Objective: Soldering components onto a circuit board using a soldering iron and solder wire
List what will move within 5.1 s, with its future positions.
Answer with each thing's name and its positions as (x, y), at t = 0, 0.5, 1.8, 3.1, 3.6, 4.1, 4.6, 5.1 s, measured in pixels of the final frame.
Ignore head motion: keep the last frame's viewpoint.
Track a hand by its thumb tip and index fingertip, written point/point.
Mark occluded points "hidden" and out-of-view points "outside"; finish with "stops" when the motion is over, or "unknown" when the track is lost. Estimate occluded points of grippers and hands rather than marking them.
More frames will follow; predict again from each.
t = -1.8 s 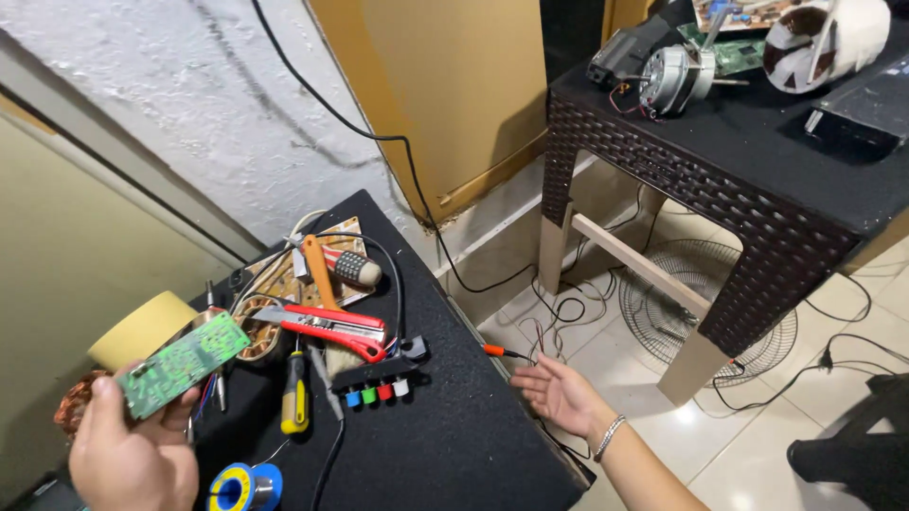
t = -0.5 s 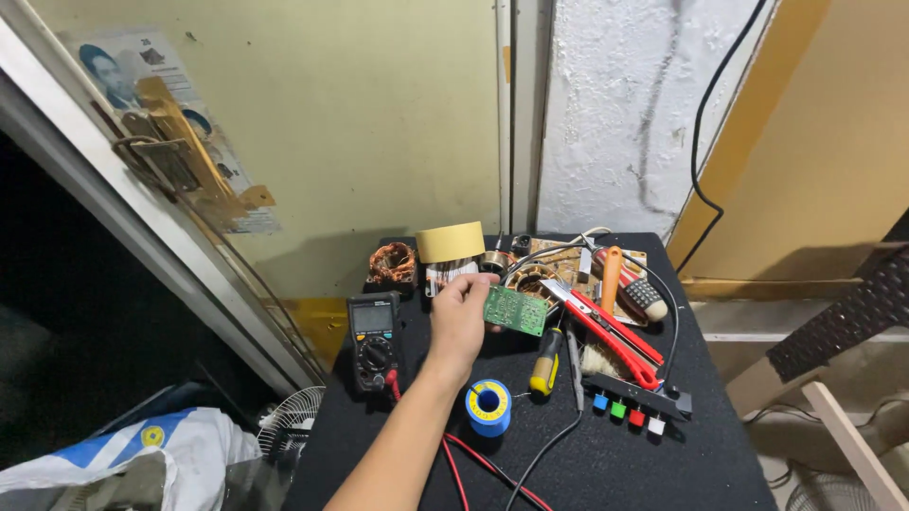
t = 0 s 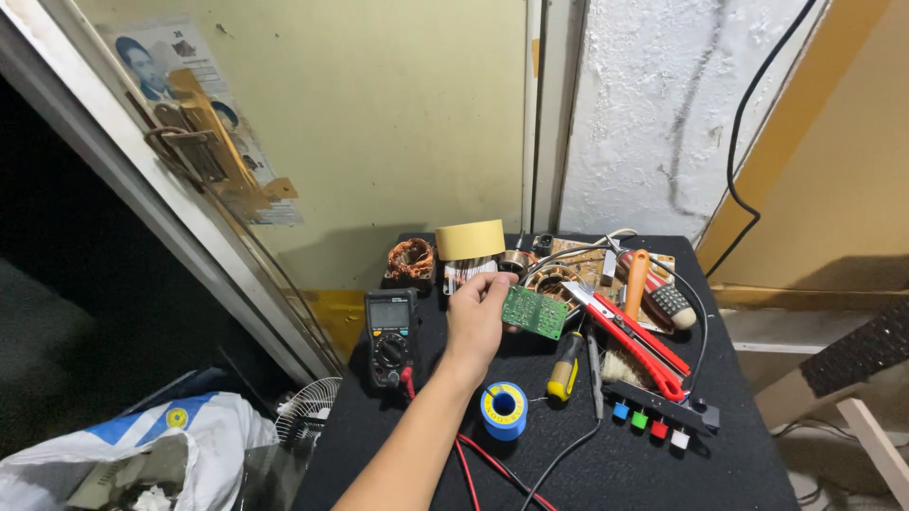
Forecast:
orange soldering iron: hidden hidden (663, 302) (602, 355) (598, 359) (596, 363) (591, 366) (590, 370)
left hand: (506, 280)/(516, 278) (516, 283)/(521, 280) (512, 293)/(519, 292) (500, 289)/(508, 296) stops

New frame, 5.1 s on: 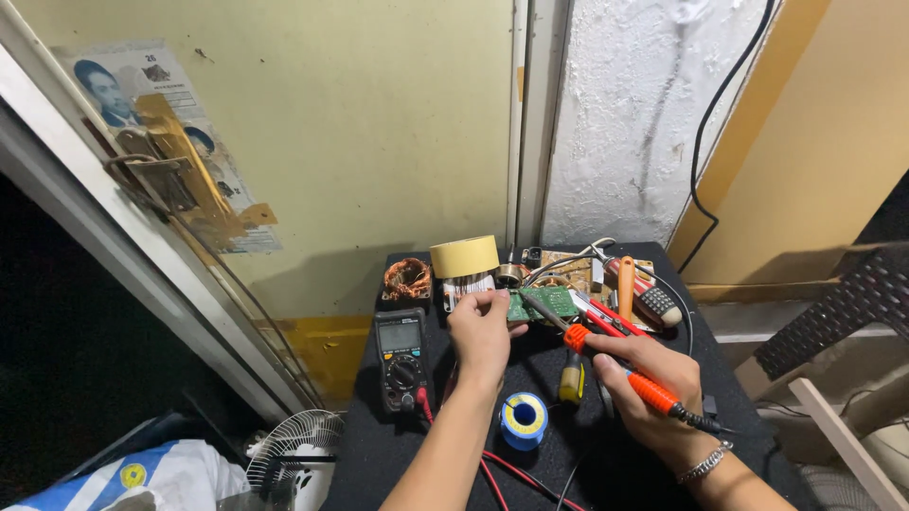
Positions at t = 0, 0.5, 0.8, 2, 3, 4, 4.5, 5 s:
green circuit board: (543, 304) (540, 309) (539, 312) (537, 313) (532, 312) (579, 338) (539, 346) (539, 346)
orange soldering iron: (599, 353) (605, 349) (619, 337) (628, 332) (616, 343) (668, 313) (682, 312) (568, 350)
blue solder wire spool: (523, 420) (523, 420) (523, 420) (523, 420) (523, 420) (523, 420) (533, 419) (527, 378)
left hand: (503, 292)/(505, 298) (498, 293)/(501, 294) (498, 294)/(501, 294) (493, 290)/(499, 288) (488, 288)/(496, 291) (546, 321)/(531, 319) (545, 443)/(523, 403) (544, 381)/(536, 367)
right hand: (602, 358)/(589, 342) (611, 356)/(596, 339) (632, 340)/(616, 326) (642, 329)/(625, 321) (622, 355)/(608, 339) (675, 306)/(661, 289) (699, 307)/(674, 286) (561, 365)/(547, 341)

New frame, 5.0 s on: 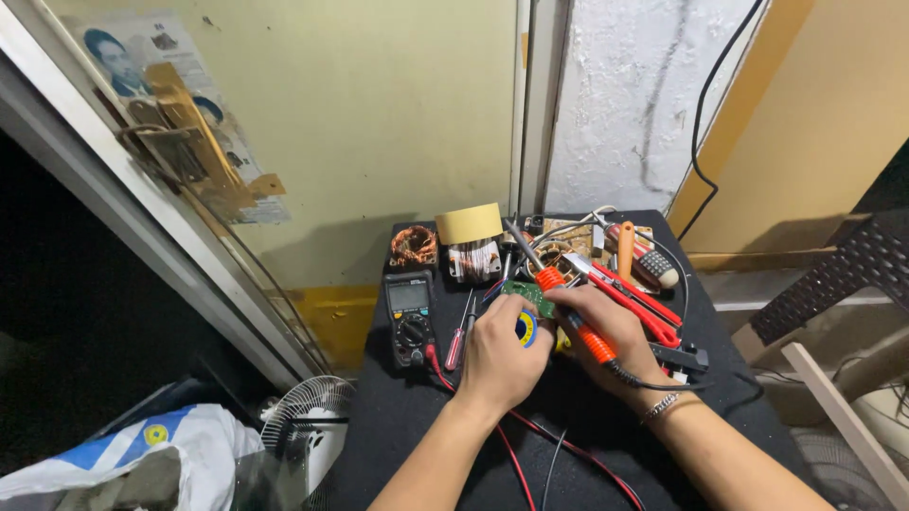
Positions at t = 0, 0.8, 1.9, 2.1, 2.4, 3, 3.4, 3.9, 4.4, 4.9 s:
orange soldering iron: (562, 301) (613, 303) (609, 304) (608, 305) (608, 306) (608, 306) (603, 314) stops
blue solder wire spool: (524, 329) (508, 320) stops
left hand: (540, 330)/(533, 318) (510, 310)/(502, 310) (510, 307)/(504, 313) stops
right hand: (556, 315)/(543, 292) (620, 287)/(610, 293) (613, 289)/(603, 296) (612, 289)/(603, 296) (613, 289)/(602, 295) (614, 288)/(603, 296) (605, 306)/(596, 305) stops

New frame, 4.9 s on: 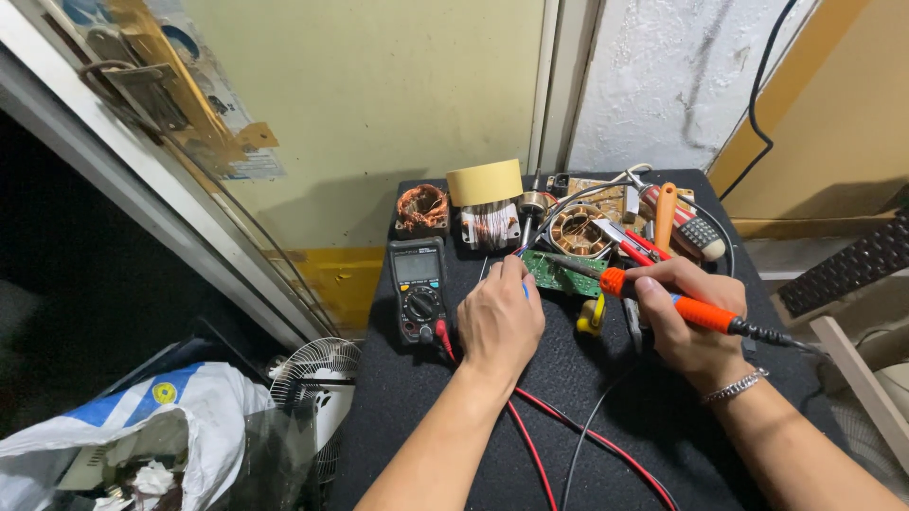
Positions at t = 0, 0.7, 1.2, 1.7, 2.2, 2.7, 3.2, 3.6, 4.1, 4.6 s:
green circuit board: (562, 274) (562, 274) (562, 274) (562, 274) (558, 270) (573, 235) (559, 219) (554, 222) stops
orange soldering iron: (641, 291) (639, 292) (640, 292) (648, 249) (601, 255) (664, 236) (719, 237) (680, 248) (675, 251) (683, 251)
blue solder wire spool: (524, 291) (524, 293) (524, 291) (539, 329) (524, 324) stops
left hand: (528, 277)/(522, 282) (529, 283)/(524, 283) (529, 283)/(524, 285) (527, 269)/(523, 285) (525, 264)/(520, 265) (533, 228)/(536, 218) (515, 216)/(522, 209) (513, 216)/(522, 211) stops
right hand: (647, 280)/(632, 280) (641, 281)/(629, 275) (643, 277)/(628, 274) (624, 256)/(618, 227) (578, 290)/(572, 230) (617, 277)/(646, 219) (746, 231)/(720, 222) (703, 240)/(677, 238) (697, 242)/(673, 240) (709, 242)/(681, 240)

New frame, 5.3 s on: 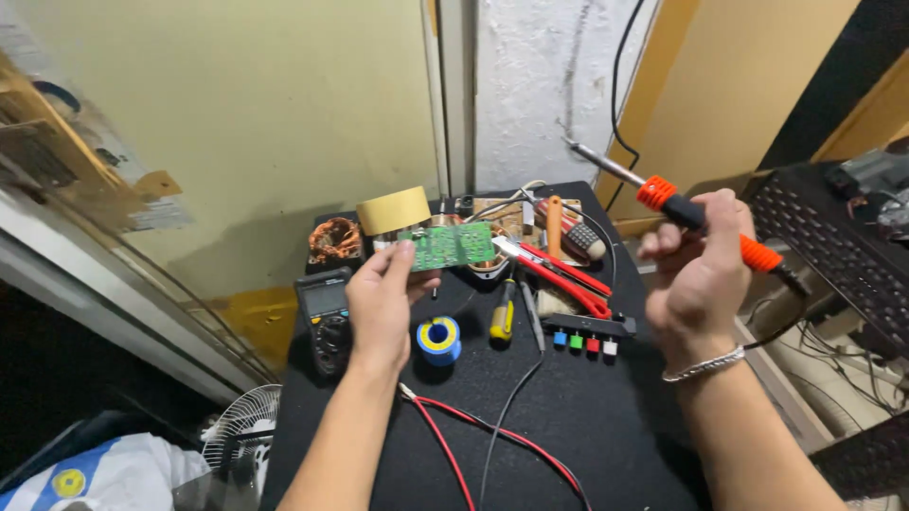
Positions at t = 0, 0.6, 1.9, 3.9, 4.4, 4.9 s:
orange soldering iron: (685, 213) (679, 374) (602, 352) (626, 363) (596, 359) (601, 357)
right hand: (720, 194)/(701, 214) (704, 374)/(688, 377) (630, 356)/(608, 354) (648, 369)/(642, 374) (620, 365)/(602, 381) (606, 369)/(609, 350)

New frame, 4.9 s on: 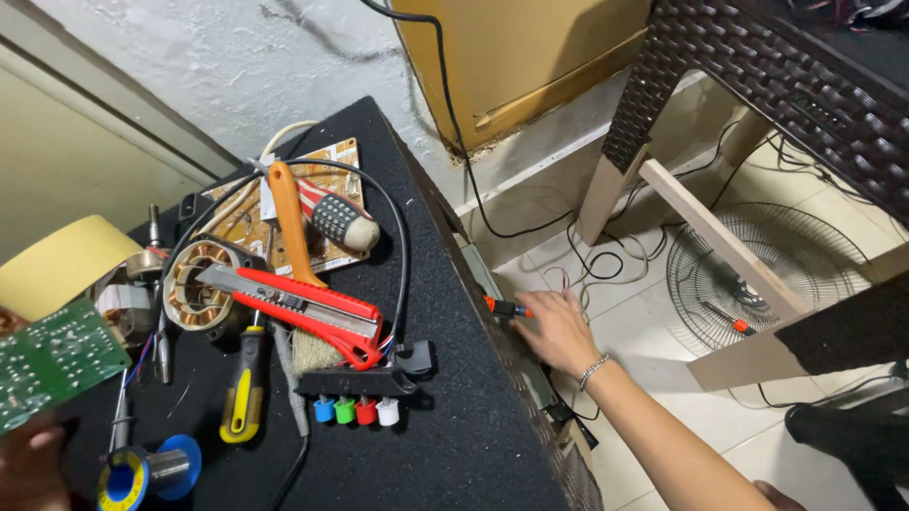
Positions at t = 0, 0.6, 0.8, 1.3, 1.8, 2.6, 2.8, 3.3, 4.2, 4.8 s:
green circuit board: hidden (64, 366) (67, 357) (59, 356) (89, 357) (40, 438) (67, 461) outside (106, 470) (118, 460)
red utility knife: (298, 307) (298, 307) (298, 307) (298, 307) (298, 307) (136, 326) (134, 365) (98, 439) (116, 427) (116, 443)
right hand: (512, 323)/(515, 295) (515, 336)/(525, 337) (501, 329)/(509, 331) (521, 327)/(524, 312) (455, 267)/(453, 238) (55, 401)/(99, 322) (39, 419)/(72, 344) (48, 494)/(2, 431) (82, 476)/(38, 434) (82, 488)/(35, 451)

